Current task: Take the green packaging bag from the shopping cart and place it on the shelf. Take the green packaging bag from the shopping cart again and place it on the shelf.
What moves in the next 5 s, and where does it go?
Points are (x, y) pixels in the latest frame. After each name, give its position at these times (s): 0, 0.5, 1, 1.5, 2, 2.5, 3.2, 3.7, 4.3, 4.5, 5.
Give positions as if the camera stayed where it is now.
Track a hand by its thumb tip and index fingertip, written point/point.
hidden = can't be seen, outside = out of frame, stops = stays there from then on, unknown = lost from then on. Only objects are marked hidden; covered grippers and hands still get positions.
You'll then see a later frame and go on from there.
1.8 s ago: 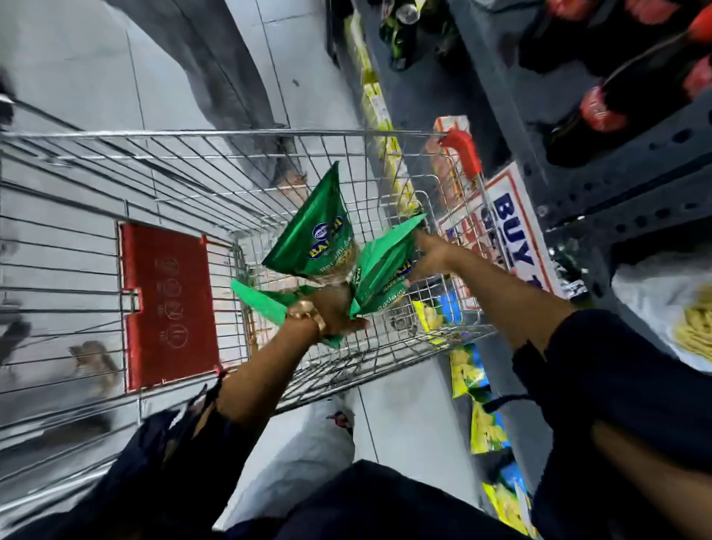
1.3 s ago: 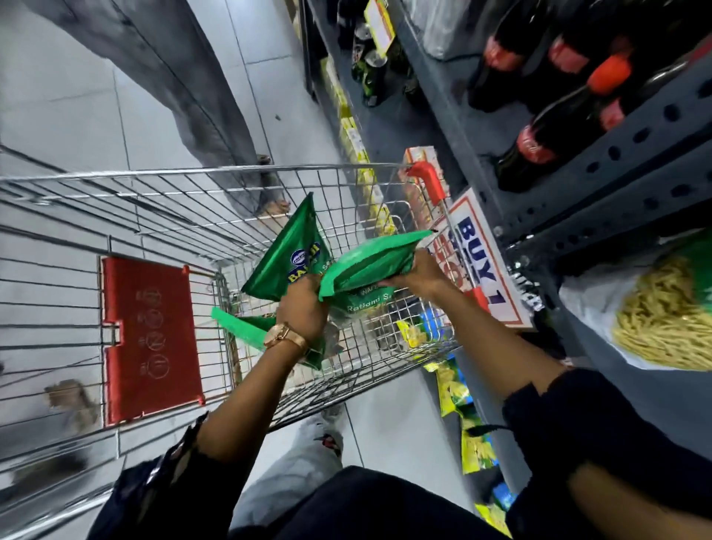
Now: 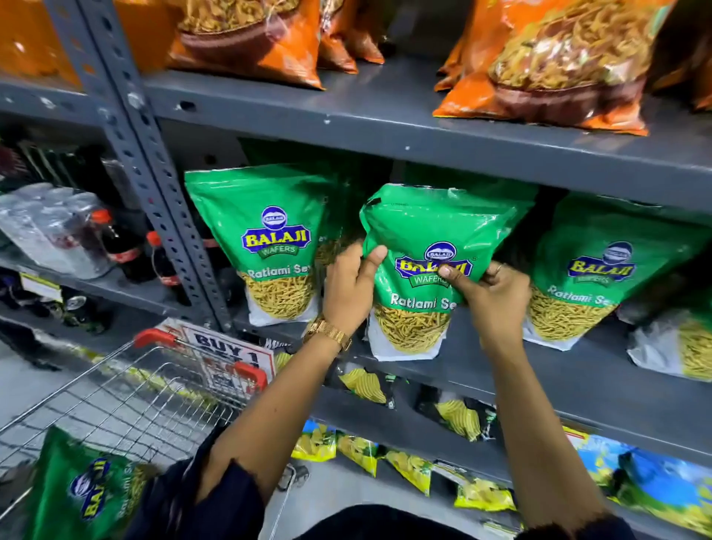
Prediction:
green Balaji Ratlami Sev bag: (426, 271) (445, 280) stops
green Balaji Ratlami Sev bag: outside outside outside outside outside outside (120, 453) (265, 336) (568, 335) (585, 323) (580, 314)
left hand: (385, 243)/(374, 267) (406, 258)/(402, 264) (319, 296)/(323, 290) outside outside outside (90, 495)/(64, 493) (244, 365)/(225, 338) (585, 355)/(503, 336) (593, 335)/(535, 320) (630, 320)/(563, 298)
right hand: (437, 261)/(458, 280) (458, 282)/(475, 279) (373, 308)/(401, 282) (142, 508)/(147, 471) outside/(180, 534) outside (140, 452)/(140, 433) (276, 338)/(283, 339) (616, 338)/(622, 344) (648, 326)/(655, 360) (656, 318)/(642, 339)

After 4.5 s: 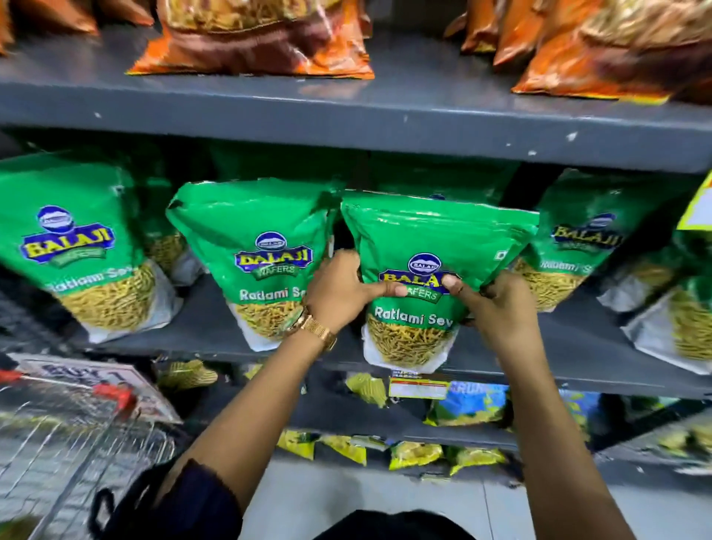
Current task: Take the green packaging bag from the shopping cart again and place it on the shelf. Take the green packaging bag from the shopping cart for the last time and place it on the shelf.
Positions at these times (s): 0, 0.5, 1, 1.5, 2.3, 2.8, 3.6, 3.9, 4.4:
green Balaji Ratlami Sev bag: outside outside outside outside outside outside outside (134, 322) (438, 339)
left hand: (409, 290)/(355, 286) (432, 270)/(395, 258) (371, 293)/(345, 258) (44, 378)/(39, 357) outside outside outside (47, 345)/(73, 340) (397, 338)/(397, 341)
right hand: (439, 274)/(461, 304) (449, 264)/(461, 285) (448, 281)/(508, 269) (99, 364)/(104, 343) outside outside outside/(2, 382) (84, 329)/(185, 332) (439, 344)/(466, 356)

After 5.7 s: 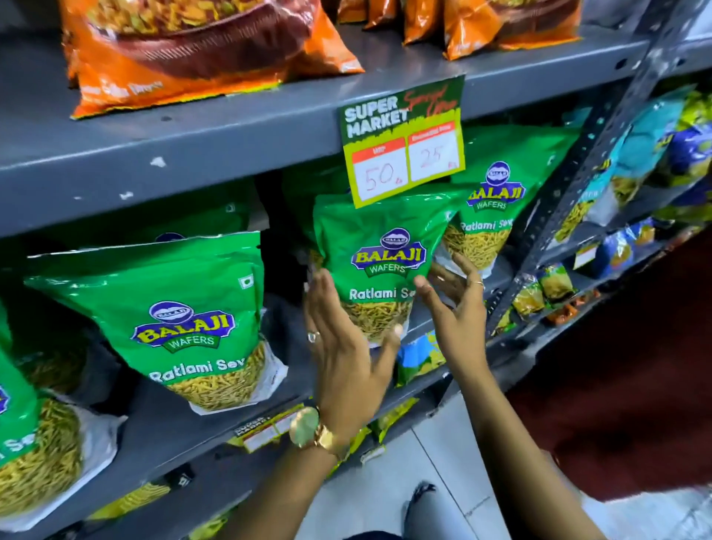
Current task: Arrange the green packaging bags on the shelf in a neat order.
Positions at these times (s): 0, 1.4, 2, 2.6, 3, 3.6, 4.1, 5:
green Balaji Ratlami Sev bag: (184, 325) (184, 325) (184, 325) (184, 325) (184, 325) (184, 325) (184, 325) (203, 314)
green Balaji Ratlami Sev bag: (384, 262) (380, 263) (380, 263) (368, 262) (373, 255) (371, 255) (384, 261) (384, 261)
green Balaji Ratlami Sev bag: (492, 198) (461, 205) (475, 206) stops
left hand: (397, 323)/(324, 270) (482, 236)/(448, 226) (508, 247)/(451, 229) (332, 296)/(278, 307) (361, 277)/(334, 275) (356, 275)/(335, 280) (288, 400)/(254, 364) (174, 360)/(187, 337)
right hand: (418, 281)/(447, 254) (488, 223)/(474, 212) (524, 247)/(511, 221) (411, 281)/(391, 261) (408, 263)/(382, 257) (406, 264)/(381, 261) (364, 360)/(375, 316) (250, 316)/(241, 308)

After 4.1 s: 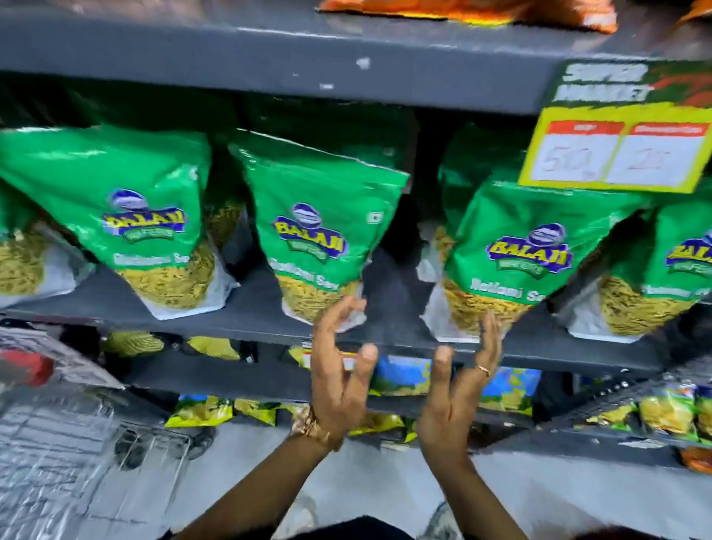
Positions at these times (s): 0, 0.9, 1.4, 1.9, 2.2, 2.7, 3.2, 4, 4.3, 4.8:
green Balaji Ratlami Sev bag: (139, 220) (139, 220) (139, 220) (139, 220) (139, 220) (162, 222) (168, 224) (155, 222) stops
green Balaji Ratlami Sev bag: (315, 232) (335, 234) (336, 237) (344, 244) stops
green Balaji Ratlami Sev bag: (28, 251) (28, 251) (28, 251) (28, 251) (28, 251) (28, 251) (28, 251) outside outside outside
left hand: (365, 335)/(352, 291) (296, 256)/(310, 246) (297, 256)/(312, 252) (188, 297)/(198, 283) (100, 257)/(116, 249) (111, 228)/(175, 229) (107, 233)/(167, 234) outside outside outside
right hand: (447, 344)/(477, 315) (365, 254)/(359, 246) (361, 253)/(350, 250) (232, 351)/(268, 309) (202, 251)/(252, 240) (153, 242)/(202, 233) (159, 244)/(219, 233) (25, 228)/(97, 215) outside/(60, 219) outside/(58, 215)

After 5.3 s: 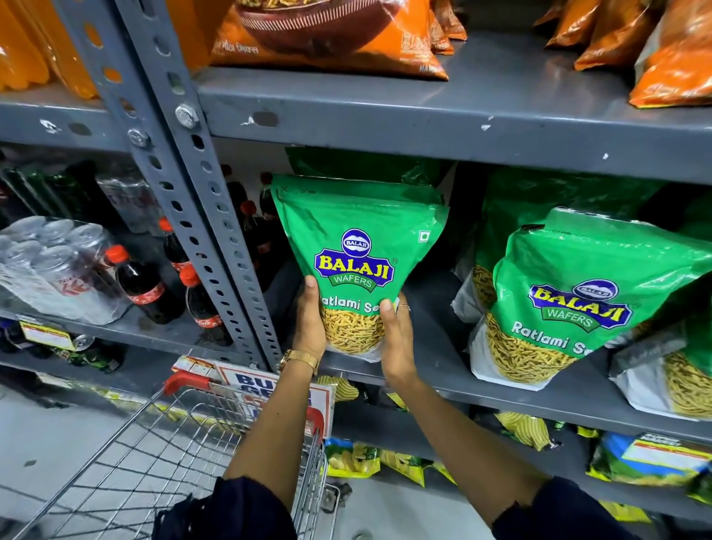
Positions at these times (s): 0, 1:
right hand: (373, 296)/(379, 285) (391, 302)/(401, 281)

